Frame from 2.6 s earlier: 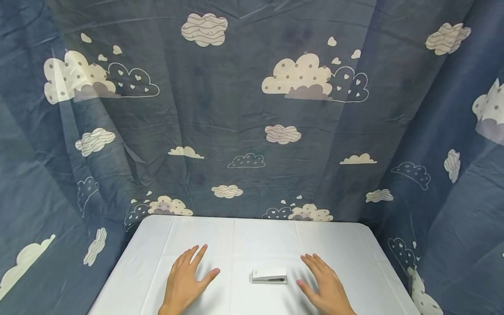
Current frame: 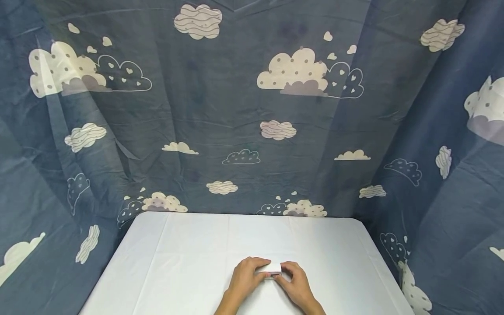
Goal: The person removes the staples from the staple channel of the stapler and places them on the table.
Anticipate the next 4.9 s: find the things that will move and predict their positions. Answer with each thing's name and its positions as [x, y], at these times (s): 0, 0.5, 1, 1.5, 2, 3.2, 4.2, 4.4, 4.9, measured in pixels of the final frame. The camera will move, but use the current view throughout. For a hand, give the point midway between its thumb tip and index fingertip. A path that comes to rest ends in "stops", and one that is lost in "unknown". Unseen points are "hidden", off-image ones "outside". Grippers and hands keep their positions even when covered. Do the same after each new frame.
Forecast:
white stapler: [269, 270] [269, 269] [270, 270] [269, 269] [266, 269] [254, 269] [249, 270] stops
left hand: [277, 266] [277, 264] [278, 265] [281, 263] [275, 259] [253, 255] [234, 260] [232, 261] [233, 257]

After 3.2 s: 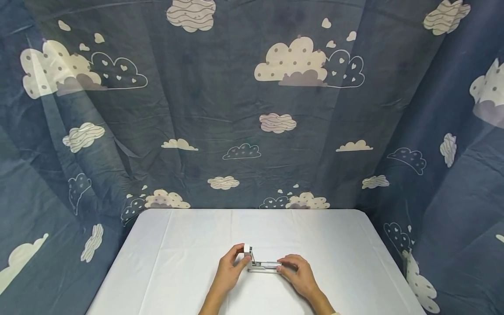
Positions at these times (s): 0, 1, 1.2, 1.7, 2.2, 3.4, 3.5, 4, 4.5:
left hand: [256, 249] [237, 255] [236, 256] [236, 252] [252, 257] [266, 265] [267, 265] [269, 264] [272, 261]

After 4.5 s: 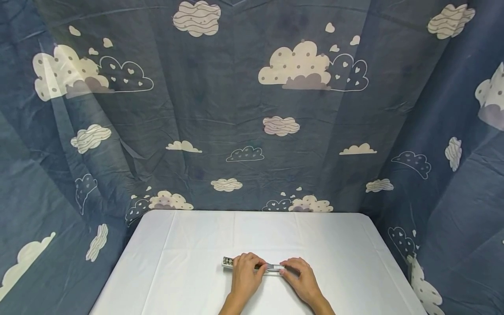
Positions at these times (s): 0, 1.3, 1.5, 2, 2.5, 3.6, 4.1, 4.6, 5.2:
white stapler: [265, 270] [256, 267] stops
silver staple strip: [269, 266] [258, 254] [253, 253] [229, 248] [214, 253] [212, 263] [210, 266] stops
left hand: [274, 263] [263, 253] [257, 252] [233, 248] [218, 254] [216, 261] [213, 263] stops

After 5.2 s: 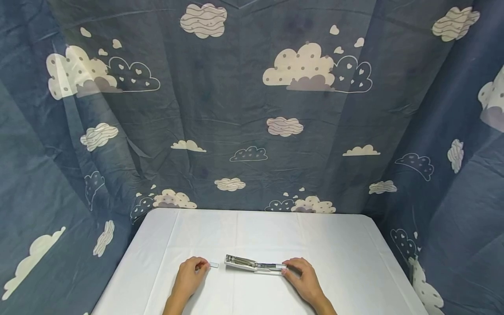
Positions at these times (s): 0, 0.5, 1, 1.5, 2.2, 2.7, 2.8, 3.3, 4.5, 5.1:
white stapler: [256, 266] [256, 266] [256, 266] [257, 266] [261, 268] [264, 269] [264, 269] [268, 269] [240, 264] [241, 264]
left hand: [217, 263] [222, 255] [238, 252] [253, 257] [265, 263] [270, 265] [270, 265] [274, 266] [283, 267] [285, 267]

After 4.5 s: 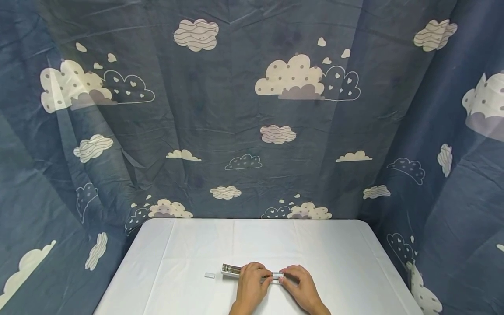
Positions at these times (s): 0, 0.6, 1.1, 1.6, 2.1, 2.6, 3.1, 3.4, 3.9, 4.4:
white stapler: [236, 272] [237, 273] [239, 273] [238, 273] [236, 273] [235, 272] [255, 275] [258, 276] [254, 276] [253, 276]
silver staple strip: [278, 275] [278, 275] [280, 274] [279, 274] [276, 274] [274, 274] [268, 268] [262, 264] [249, 260] [227, 255]
left hand: [279, 274] [281, 274] [284, 273] [283, 273] [280, 272] [279, 270] [273, 267] [267, 262] [253, 259] [231, 255]

